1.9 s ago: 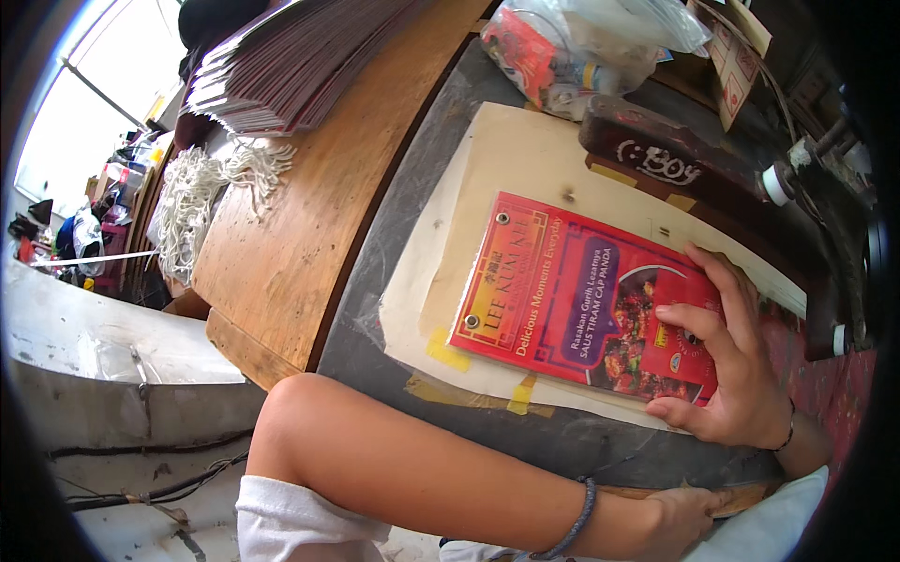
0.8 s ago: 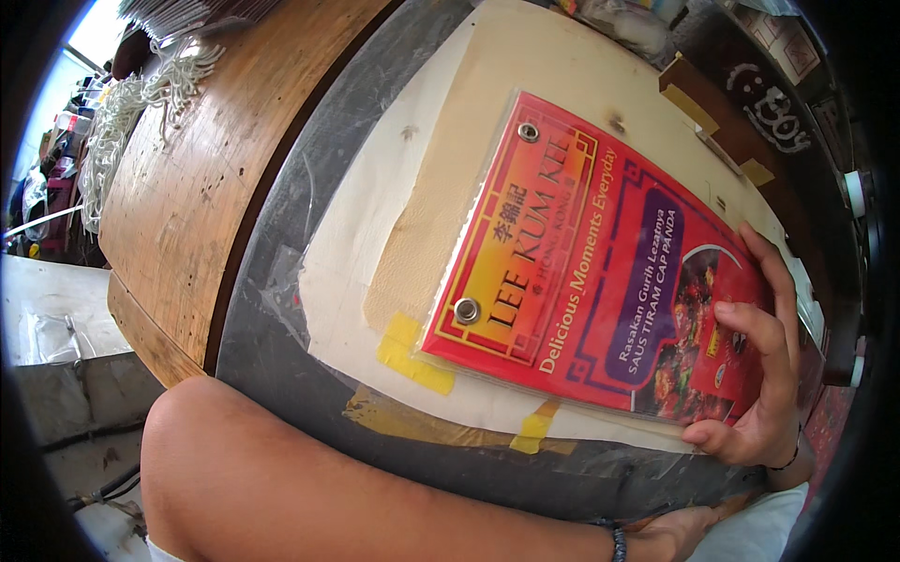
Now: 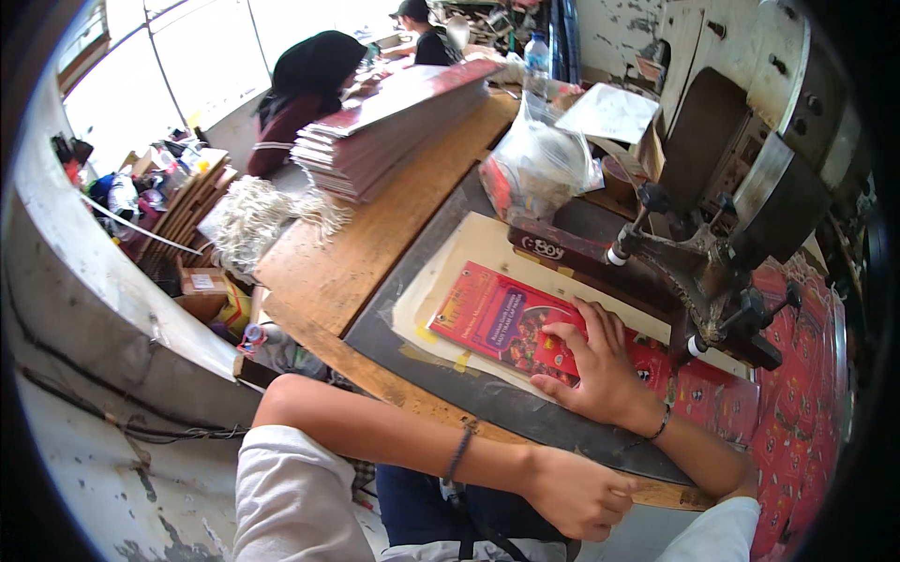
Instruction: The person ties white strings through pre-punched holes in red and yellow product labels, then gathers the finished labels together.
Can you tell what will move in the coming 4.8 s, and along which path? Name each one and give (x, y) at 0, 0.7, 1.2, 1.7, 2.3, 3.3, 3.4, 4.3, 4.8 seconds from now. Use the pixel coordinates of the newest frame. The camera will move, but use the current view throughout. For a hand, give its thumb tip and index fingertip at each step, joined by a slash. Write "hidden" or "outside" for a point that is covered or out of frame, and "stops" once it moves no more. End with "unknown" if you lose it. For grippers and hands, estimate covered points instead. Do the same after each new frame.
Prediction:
long red and yellow product label: (570, 344) (570, 344) (570, 344) (570, 344) (570, 344) (570, 344) (570, 344) (593, 400) (599, 399)
white string: hidden hidden hidden hidden hidden (473, 319) (453, 312) (473, 387) (469, 388)
left hand: (581, 525)/(585, 513) (326, 232)/(328, 228) (329, 233)/(325, 225) (330, 238)/(324, 239) (323, 241)/(315, 241) (454, 273)/(452, 260) (437, 275)/(435, 259) (471, 328)/(451, 328) (460, 322)/(447, 326)
right hand: (537, 381)/(553, 326) (537, 369)/(553, 321) (534, 368)/(550, 322) (535, 367)/(550, 317) (535, 370)/(545, 323) (498, 291)/(490, 281) (481, 285)/(475, 288) (486, 404)/(483, 417) (486, 408)/(471, 406)

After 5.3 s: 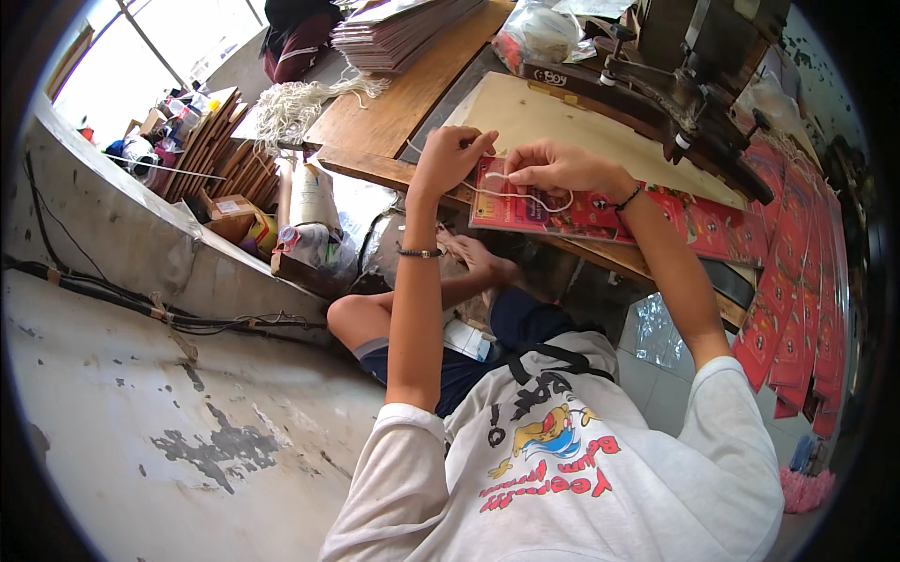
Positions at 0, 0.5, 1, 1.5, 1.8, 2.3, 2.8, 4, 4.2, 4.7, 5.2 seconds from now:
long red and yellow product label: (612, 214) (621, 213) (622, 212) (621, 216) (623, 206) (628, 207) (628, 207) (636, 219) (639, 224) (639, 214) (630, 212)
white string: (513, 195) (506, 192) (501, 186) (498, 175) (491, 160) (486, 176) (487, 176) (506, 190) (507, 196) (512, 186) (508, 177)
left hand: (494, 135)/(485, 147) (485, 129)/(479, 142) (474, 128)/(482, 125) (476, 171)/(476, 154) (465, 159)/(469, 132) (485, 171)/(476, 133) (481, 177)/(476, 139) (491, 183)/(480, 155) (483, 183)/(484, 165) (504, 184)/(490, 148) (503, 193)/(501, 169)
right hand: (515, 180)/(511, 184) (500, 155)/(494, 156) (509, 140)/(505, 138) (502, 150)/(506, 150) (504, 137)/(509, 135) (500, 152)/(506, 148) (495, 161)/(498, 152) (521, 187)/(512, 174) (525, 193)/(516, 182) (536, 176)/(528, 168) (525, 161)/(521, 141)

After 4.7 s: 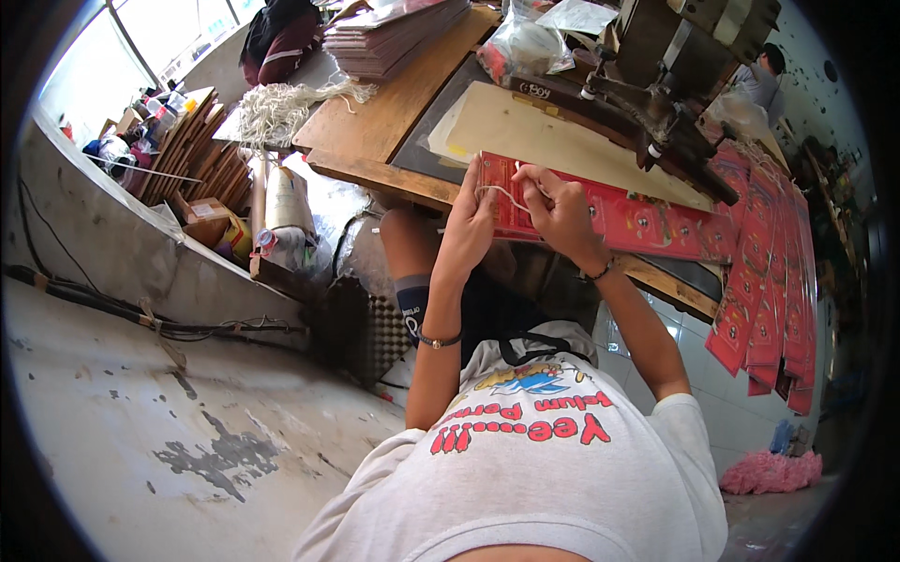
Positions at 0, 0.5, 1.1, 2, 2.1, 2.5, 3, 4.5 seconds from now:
long red and yellow product label: (616, 218) (602, 205) (578, 197) (577, 189) (579, 188) (579, 189) (577, 190) (572, 190)
left hand: (496, 191)/(482, 156) (495, 199)/(491, 176) (469, 223)/(474, 224) (488, 212)/(488, 197) (493, 219)/(491, 193) (492, 227)/(487, 203) stops
right hand: (526, 184)/(519, 176) (517, 170)/(513, 151) (530, 173)/(522, 191) (507, 206)/(506, 198) (509, 204)/(510, 197) (508, 211)/(505, 200) (511, 222)/(493, 207) (506, 221)/(495, 206)

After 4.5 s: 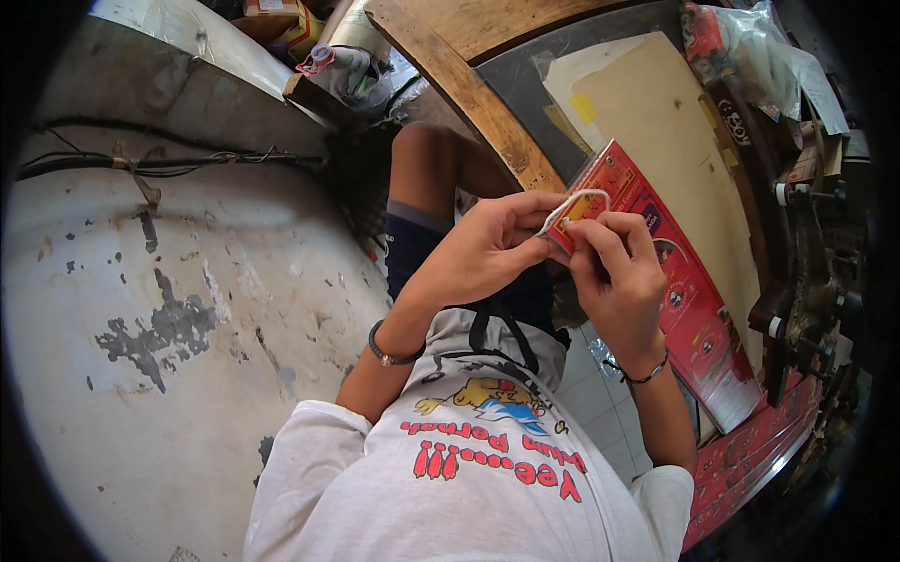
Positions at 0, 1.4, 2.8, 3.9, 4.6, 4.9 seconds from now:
long red and yellow product label: (675, 288) (678, 278) (666, 252) (667, 248) (671, 255) (671, 257)
white string: (599, 192) (600, 193) (587, 186) (586, 188) (578, 180) (578, 184)
left hand: (560, 241)/(575, 202) (553, 225)/(559, 218) (547, 225)/(558, 209) (551, 227)/(560, 196) (550, 231)/(561, 215) (536, 236)/(551, 217)
right hand: (576, 243)/(577, 223) (559, 267)/(562, 226) (578, 226)/(588, 211) (586, 226)/(586, 195) (571, 233)/(582, 212) (567, 239)/(574, 217)

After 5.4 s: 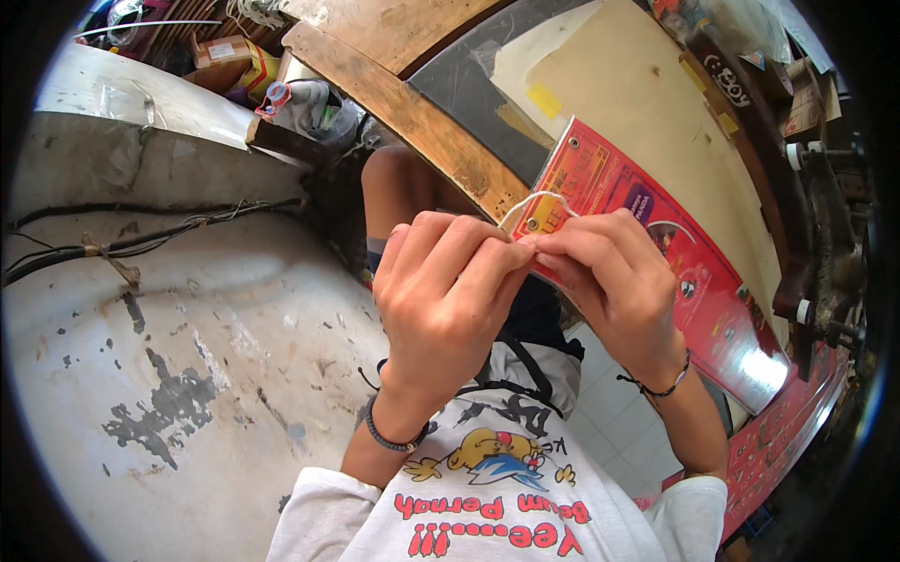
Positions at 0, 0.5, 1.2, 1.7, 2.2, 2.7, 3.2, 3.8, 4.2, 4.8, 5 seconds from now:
long red and yellow product label: (678, 267) (681, 265) (693, 274) (698, 272) (697, 275) (700, 270) (706, 271) (714, 291) (717, 298) (701, 304) (686, 297)
white string: (551, 195) (543, 206) (554, 207) (559, 200) (559, 196) (557, 193) (561, 196) (559, 182) (568, 164) (501, 217) (489, 246)
left hand: (516, 251)/(515, 251) (508, 260)/(496, 222) (509, 263)/(499, 234) (511, 260)/(499, 225) (516, 263)/(500, 229) (533, 245)/(541, 204) (535, 231)/(547, 207) (526, 228)/(531, 205) (521, 236)/(523, 217) (405, 212)/(422, 218) (381, 215)/(392, 212)
right hand: (548, 257)/(553, 237) (567, 239)/(570, 220) (565, 254)/(565, 228) (573, 257)/(587, 241) (566, 262)/(579, 242) (566, 253)/(570, 211) (579, 276)/(557, 206) (589, 287)/(565, 210) (563, 288)/(554, 204) (562, 260)/(571, 207) (560, 257)/(580, 225)

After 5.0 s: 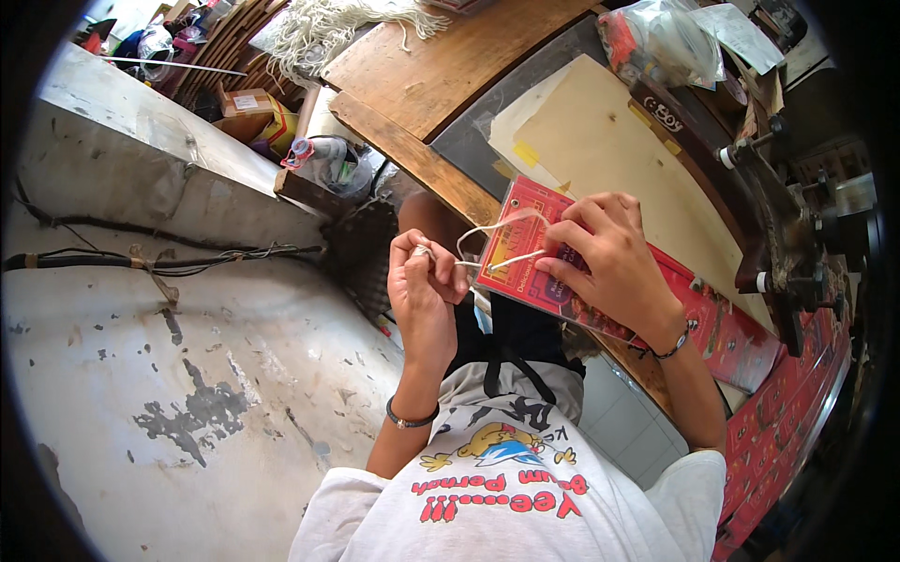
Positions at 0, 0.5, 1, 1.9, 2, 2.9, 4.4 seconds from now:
long red and yellow product label: (647, 285) (637, 287) (632, 293) (644, 308) (652, 316) (634, 311) (641, 307)
white string: (492, 263) (412, 260) (458, 263) (464, 270) (572, 227) (555, 288) (590, 298)
left hand: (414, 242)/(421, 240) (312, 241)/(315, 233) (444, 257)/(446, 252) (502, 231)/(511, 222) (544, 248)/(547, 236) (488, 237)/(475, 215) (527, 244)/(505, 203)
right hand: (545, 267)/(558, 243) (553, 255)/(567, 243) (547, 258)/(536, 243) (547, 264)/(543, 234) (555, 271)/(548, 235) (597, 206)/(574, 191) (636, 254)/(636, 241)

